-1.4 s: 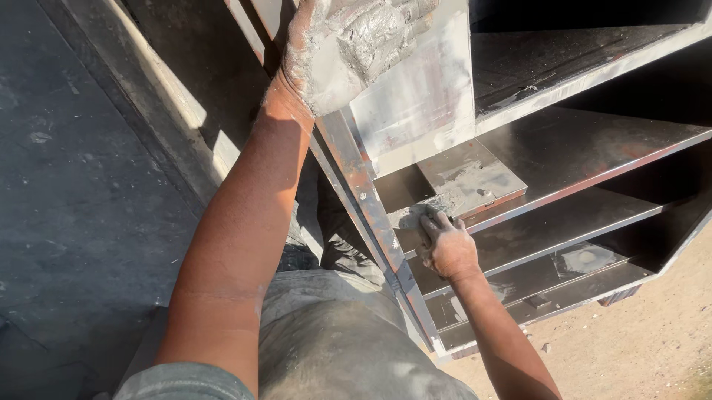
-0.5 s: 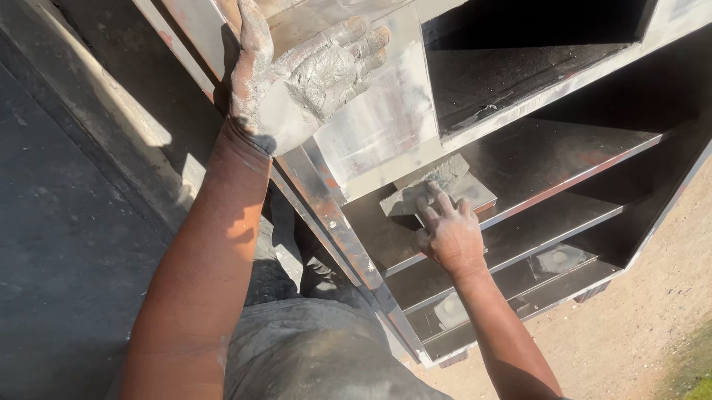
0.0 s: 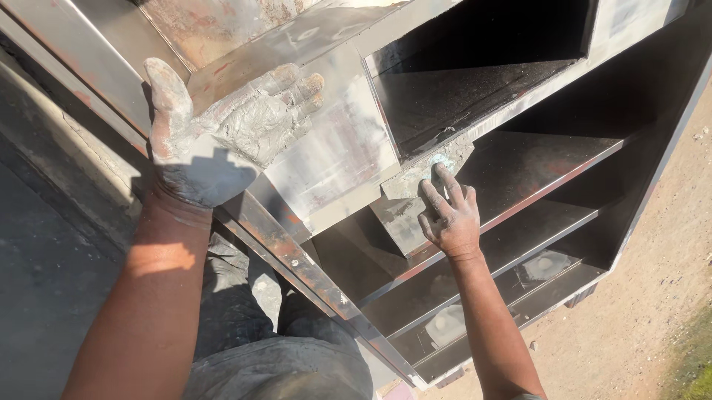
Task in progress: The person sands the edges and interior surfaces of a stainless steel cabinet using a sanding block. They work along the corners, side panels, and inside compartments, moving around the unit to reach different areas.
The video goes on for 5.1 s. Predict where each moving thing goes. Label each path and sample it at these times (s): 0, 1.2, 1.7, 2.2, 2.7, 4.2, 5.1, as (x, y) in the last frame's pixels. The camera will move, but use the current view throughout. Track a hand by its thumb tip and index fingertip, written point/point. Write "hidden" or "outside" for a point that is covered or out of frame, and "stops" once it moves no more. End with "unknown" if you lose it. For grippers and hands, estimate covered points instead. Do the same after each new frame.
flat metal putty scraper: (432, 176) (450, 166) (495, 187) (449, 187) (413, 280) (582, 16) outside
lump of grey putty: (258, 124) (263, 132) (262, 130) (263, 127) (414, 134) outside outside
left hand: (138, 61)/(247, 49) (149, 90)/(249, 89) (151, 85)/(262, 89) (159, 15)/(324, 68) (444, 52)/(458, 56) outside outside
right hand: (416, 208)/(414, 167) (447, 210)/(438, 170) (484, 206)/(489, 158) (430, 186)/(440, 176) (387, 297)/(403, 265) (554, 46)/outside (612, 8)/outside

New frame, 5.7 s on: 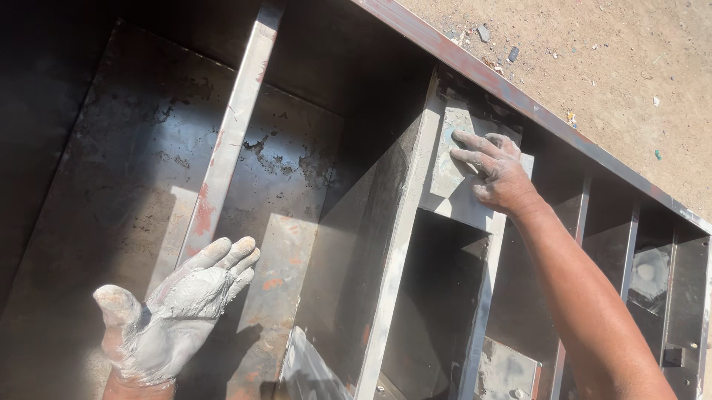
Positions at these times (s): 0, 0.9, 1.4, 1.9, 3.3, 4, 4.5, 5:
flat metal putty scraper: (459, 156) (446, 92) (428, 207) (486, 215) (581, 386) (502, 241) (508, 207) (519, 182)
lump of grey putty: (198, 293) (197, 292) (200, 287) (202, 286) (413, 329) (399, 313) (390, 310) (386, 313)
left hand: (90, 294)/(227, 247) (93, 289)/(228, 244) (100, 287)/(233, 232) (103, 284)/(236, 233) (389, 306)/(431, 278) (377, 282)/(409, 270) (363, 283)/(401, 277) (358, 284)/(398, 280)
right hand: (475, 178)/(449, 154) (443, 118)/(452, 91) (430, 226)/(432, 206) (484, 247)/(468, 205) outside/(555, 378) (512, 272)/(492, 248) (518, 242)/(502, 219) (528, 211)/(510, 191)

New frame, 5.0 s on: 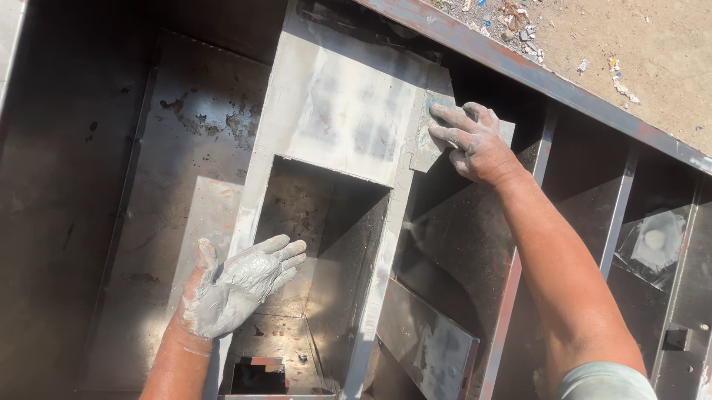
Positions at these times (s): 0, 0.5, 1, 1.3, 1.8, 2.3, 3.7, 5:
flat metal putty scraper: (442, 122) (424, 72) (411, 206) (398, 318) (411, 334) outside (420, 271) (420, 269)
lump of grey putty: (251, 273) (255, 271) (257, 270) (259, 267) (281, 314) (335, 318) (261, 268) (260, 267)
left hand: (196, 240)/(285, 239) (204, 234)/(292, 236) (204, 225)/(299, 225) (205, 228)/(301, 225) (234, 295)/(322, 267) (316, 308)/(366, 267) (217, 234)/(301, 234) (217, 225)/(302, 231)
right hand: (458, 158)/(429, 134) (420, 94)/(427, 66) (415, 225)/(418, 199) (413, 333)/(413, 300) (425, 368)/(412, 323) outside (436, 306)/(417, 255) (428, 307)/(421, 264)

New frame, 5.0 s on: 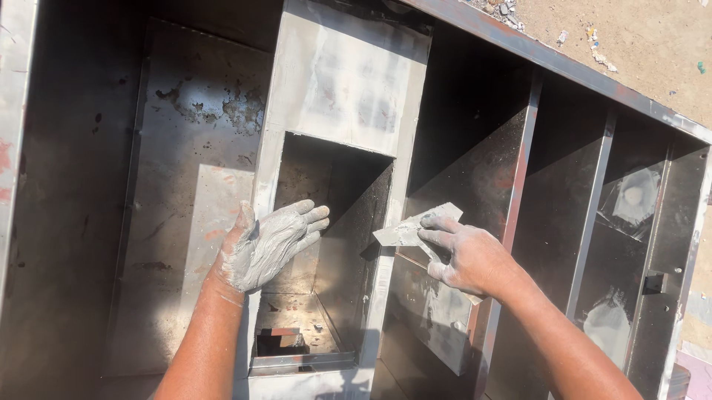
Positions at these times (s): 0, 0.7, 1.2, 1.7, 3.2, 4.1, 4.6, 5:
flat metal putty scraper: (423, 231) (390, 206) (390, 363) (437, 137) (452, 142) (435, 100) (400, 106) (312, 137)
lump of grey putty: (278, 237) (281, 233) (318, 246) (296, 231) (295, 230) (294, 229) (292, 236) (284, 291)
left hand: (237, 198)/(312, 203) (237, 197)/(314, 193) (274, 241)/(332, 202) (252, 193)/(329, 202) (252, 202)/(331, 198) (248, 188)/(331, 193) (280, 202)/(342, 194) (276, 263)/(336, 263)
right hand: (433, 264)/(423, 227) (421, 245)/(393, 205) (419, 380)/(386, 337) (449, 167)/(418, 143) (460, 165)/(422, 142) (465, 126)/(425, 108) (429, 151)/(383, 114) (347, 176)/(299, 147)

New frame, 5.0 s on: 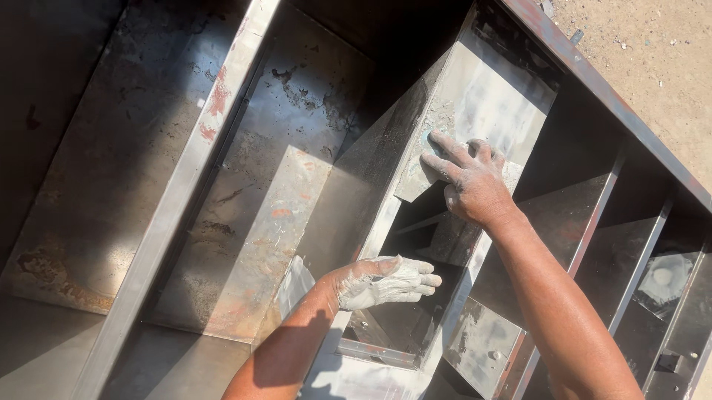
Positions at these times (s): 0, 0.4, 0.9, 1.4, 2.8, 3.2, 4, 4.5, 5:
flat metal putty scraper: (436, 153) (459, 161) (459, 173) (464, 127) (474, 171) (462, 95) (493, 9) (434, 200) (521, 236)
lump of grey putty: (395, 283) (396, 287) (396, 288) (396, 289) (397, 289) (397, 289) (395, 285) (285, 250) (349, 248)
left hand: (405, 257)/(439, 270) (413, 257)/(442, 272) (416, 255)/(446, 272) (414, 257)/(446, 272) (418, 258)/(448, 273) (416, 253)/(448, 271) (420, 246)/(455, 266) (236, 225)/(289, 196) (306, 219)/(360, 198)
right hand: (456, 195)/(422, 159) (470, 201)/(441, 166) (469, 204)/(439, 169) (479, 168)/(450, 135) (490, 204)/(458, 169) (483, 129)/(442, 95) (483, 38)/(509, 15) (421, 214)/(429, 205) (498, 267)/(489, 227)

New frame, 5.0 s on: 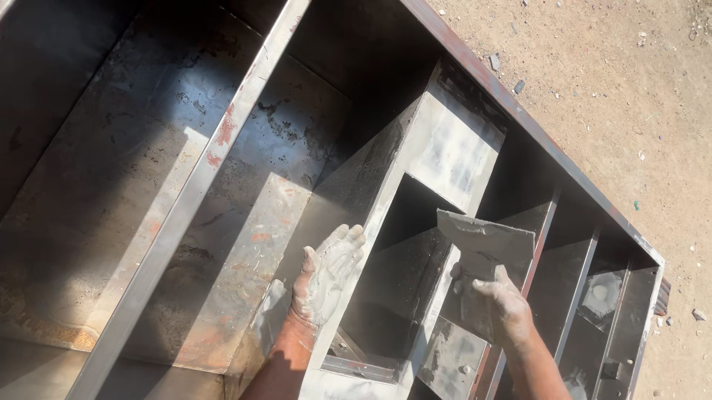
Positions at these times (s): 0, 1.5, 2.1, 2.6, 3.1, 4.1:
flat metal putty scraper: (484, 253) (411, 180) (445, 101) (334, 311) (439, 223) outside
lump of grey putty: (337, 267) (376, 283) (372, 283) (291, 275) (270, 363) hidden
left hand: (300, 239)/(345, 221) (376, 243)/(415, 257) (371, 231)/(422, 251) (240, 256)/(267, 226) (260, 337)/(298, 315) (311, 394)/(336, 380)
right hand: (466, 280)/(457, 247) (428, 221)/(406, 182) (424, 108)/(442, 98) (351, 335)/(351, 319) (434, 249)/(440, 212) outside

